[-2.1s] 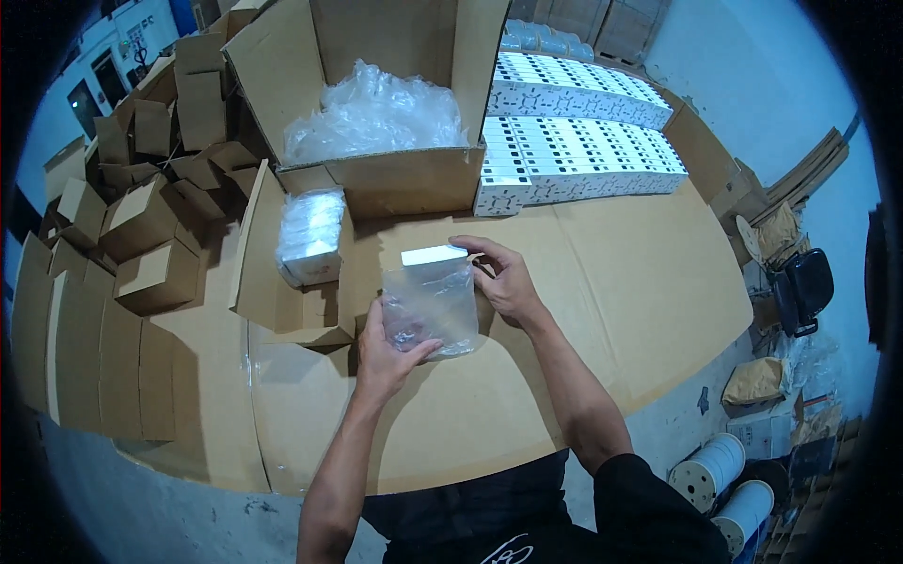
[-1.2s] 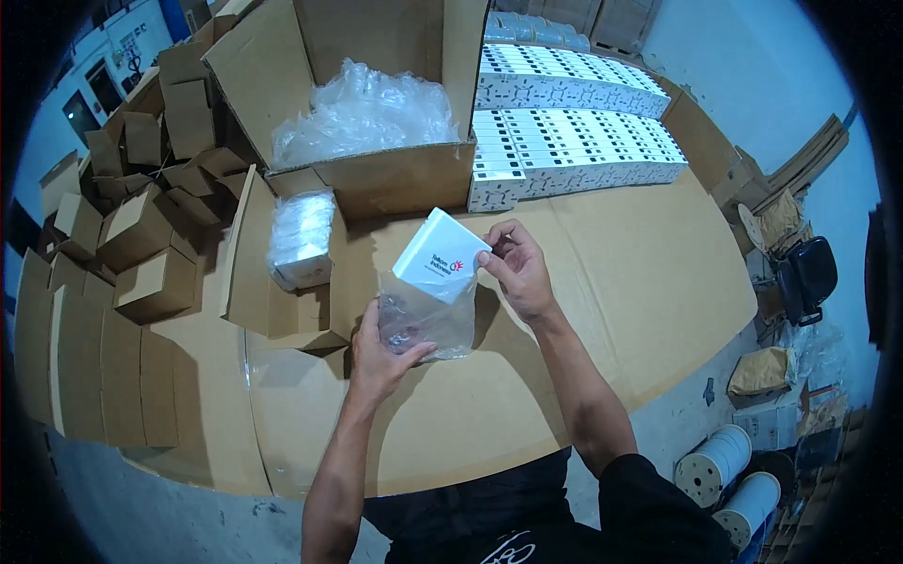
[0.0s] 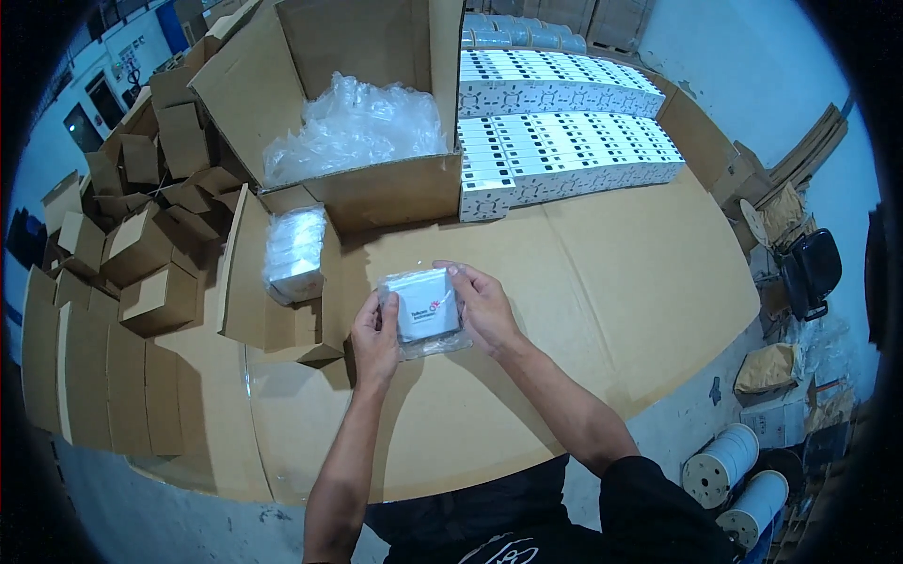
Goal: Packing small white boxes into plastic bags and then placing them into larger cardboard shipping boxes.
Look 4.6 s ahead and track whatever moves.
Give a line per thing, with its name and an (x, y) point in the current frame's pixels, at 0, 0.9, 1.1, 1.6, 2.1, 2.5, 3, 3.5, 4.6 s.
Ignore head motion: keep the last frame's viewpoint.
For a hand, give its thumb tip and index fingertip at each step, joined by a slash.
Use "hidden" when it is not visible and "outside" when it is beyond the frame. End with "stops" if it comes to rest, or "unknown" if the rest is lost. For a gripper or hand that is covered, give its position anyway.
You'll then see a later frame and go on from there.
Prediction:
small white box with logo: (422, 305) (424, 301) (423, 309) (426, 313) (427, 314) (433, 307) (424, 309) (425, 307) (296, 282)
clear plastic bag: (423, 310) (418, 295) (416, 308) (422, 309) (421, 311) (423, 305) (422, 308) (421, 307) (293, 281)
left hand: (396, 297)/(400, 290) (392, 295)/(384, 272) (415, 308)/(411, 291) (402, 301)/(390, 309) (403, 300)/(389, 305) (433, 332)/(426, 324) (419, 319)/(412, 296) (421, 334)/(394, 294) (431, 398)/(410, 362)
right hand: (449, 270)/(431, 270) (432, 307)/(434, 255) (437, 311)/(428, 288) (441, 299)/(455, 298) (442, 319)/(428, 303) (440, 310)/(432, 291) (449, 312)/(439, 274) (460, 295)/(456, 285) (325, 276)/(318, 260)

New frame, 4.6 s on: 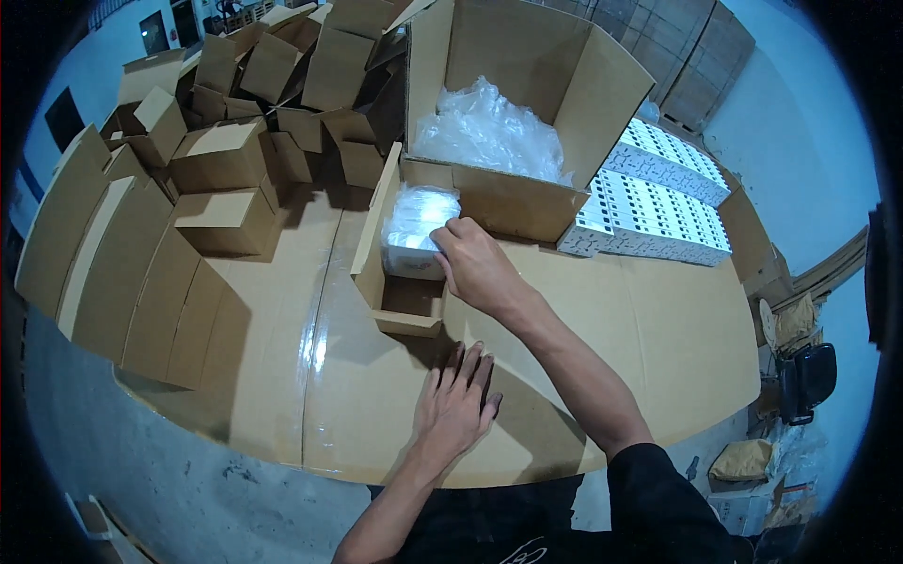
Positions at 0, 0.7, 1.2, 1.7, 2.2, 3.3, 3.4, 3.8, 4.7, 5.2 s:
small white box with logo: (584, 240) (584, 240) (584, 240) (583, 244) (560, 279) (522, 280) (523, 280) (531, 279) stops
left hand: (495, 397)/(486, 360) (495, 391)/(484, 350) (496, 327)/(496, 296) (493, 300)/(494, 275) (500, 280)/(499, 270) (491, 293)/(487, 268) (491, 295)/(487, 268) (503, 285)/(487, 253) (442, 98)/(446, 94) (437, 86)/(437, 80)
right hand: (438, 258)/(435, 241) (440, 278)/(441, 235) (583, 259)/(597, 228) (590, 260)/(600, 236) (567, 291)/(570, 271) (537, 299)/(549, 277) (537, 301)/(549, 277) (535, 314)/(546, 277) (531, 319)/(538, 283) (530, 318)/(534, 285)

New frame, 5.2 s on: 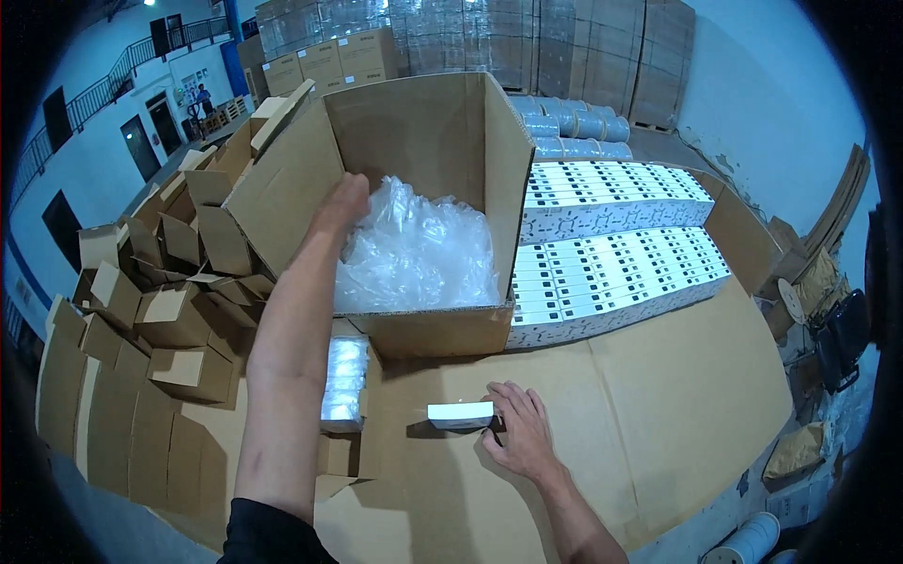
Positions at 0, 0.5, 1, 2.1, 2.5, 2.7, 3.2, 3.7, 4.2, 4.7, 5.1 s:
clear plastic bag: hidden (370, 138) (442, 359) (480, 489) (484, 496) (475, 487) (484, 453) (477, 474) (472, 482) (461, 473) (464, 467)
left hand: (361, 196)/(360, 189) (363, 140)/(353, 137) (414, 352)/(402, 354) (455, 454)/(452, 455) (464, 459)/(452, 454) (450, 455)/(439, 452) (443, 477)/(438, 456) (446, 469)/(450, 471) (436, 458)/(450, 453) (421, 452)/(438, 451) (468, 484)/(456, 454)
right hand: (490, 434)/(491, 400) (491, 430)/(492, 398) (518, 436)/(520, 412) (489, 455)/(499, 461) (506, 445)/(508, 443) (514, 445)/(518, 427) (511, 450)/(518, 423) (518, 452)/(526, 425) (505, 447)/(495, 449) (496, 454)/(494, 459) (498, 452)/(494, 460)

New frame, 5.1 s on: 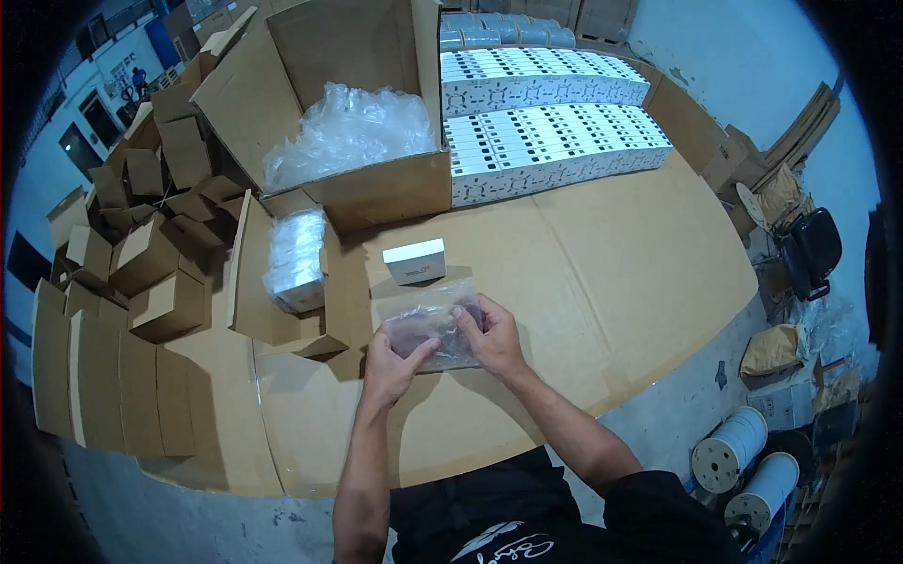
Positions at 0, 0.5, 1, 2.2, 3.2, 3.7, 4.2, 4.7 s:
small white box with logo: (415, 262) (415, 262) (415, 262) (419, 265) (430, 260) (428, 286) (415, 284) (429, 284)
clear plastic bag: (430, 327) (437, 328) (431, 325) (426, 313) (427, 315) (431, 321) (423, 304) (427, 286)
left hand: (437, 344)/(421, 316) (438, 340)/(424, 319) (433, 333)/(413, 312) (439, 341)/(407, 307) (438, 340)/(405, 301) (425, 321)/(409, 304) (405, 293)/(401, 287) (390, 272)/(397, 260)
right hand: (460, 305)/(458, 316) (453, 299)/(452, 278) (442, 317)/(429, 302) (442, 268)/(432, 244) (463, 253)/(471, 241) (451, 270)/(457, 258) (442, 270)/(438, 263) (457, 243)/(439, 242)

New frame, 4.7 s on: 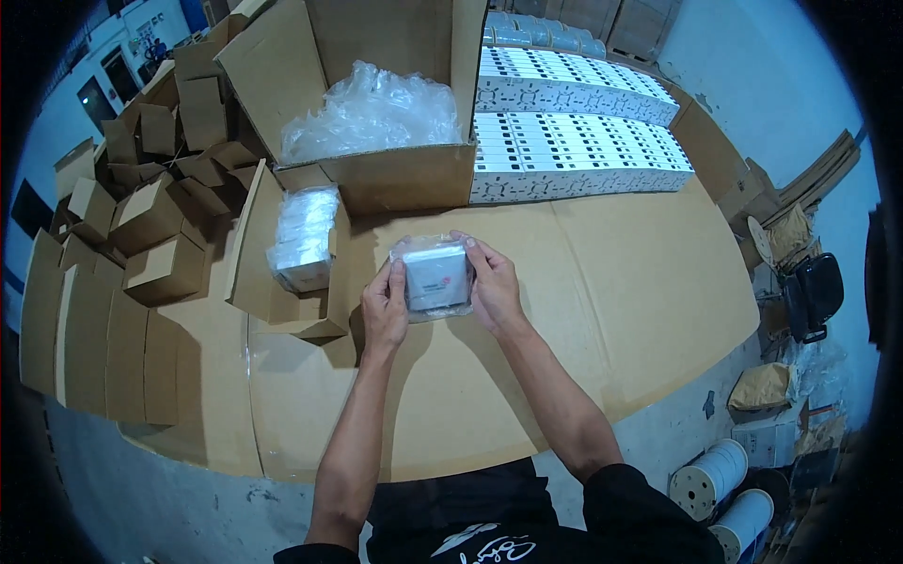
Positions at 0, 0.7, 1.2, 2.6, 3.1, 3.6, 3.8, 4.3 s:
small white box with logo: (436, 278) (435, 273) (436, 281) (444, 279) (441, 280) (433, 284) (451, 268) (321, 250)
clear plastic bag: (433, 279) (427, 263) (430, 275) (431, 276) (438, 280) (430, 284) (442, 269) (307, 249)
left hand: (397, 261)/(406, 249) (401, 262)/(399, 242) (420, 276)/(418, 270) (440, 300)/(441, 288) (431, 287)/(426, 265) (424, 297)/(405, 260) (427, 353)/(405, 311) (429, 385)/(410, 346)
right hand: (469, 240)/(450, 236) (447, 267)/(450, 225) (455, 277)/(446, 265) (455, 279)/(446, 265) (458, 280)/(452, 260) (461, 280)/(455, 269) (477, 263)/(472, 256) (363, 252)/(357, 227)

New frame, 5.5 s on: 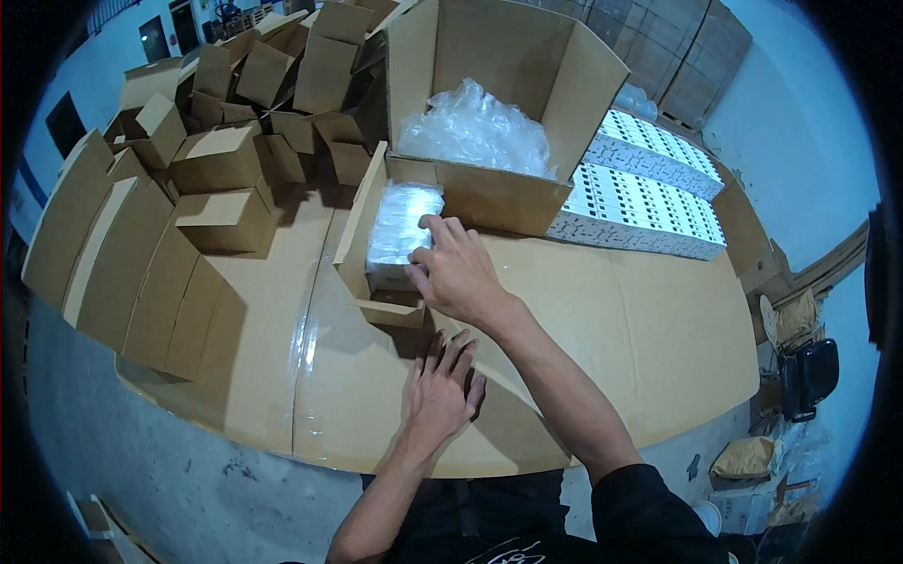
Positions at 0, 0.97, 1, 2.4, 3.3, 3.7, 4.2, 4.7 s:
small white box with logo: (569, 226) (569, 226) (569, 226) (572, 224) (518, 261) stops
left hand: (482, 379)/(471, 344) (479, 332)/(483, 305) (482, 329)/(486, 302) (494, 326)/(496, 298) (492, 281)/(489, 258) (480, 281)/(480, 257) (490, 276)/(477, 243) (504, 107)/(500, 100)
right hand: (416, 270)/(420, 259) (641, 273)/(650, 250) (644, 274)/(653, 251) (570, 236)/(566, 221) (530, 288)/(538, 271) (528, 286)/(537, 267) (533, 298)/(540, 267) (538, 307)/(544, 273)

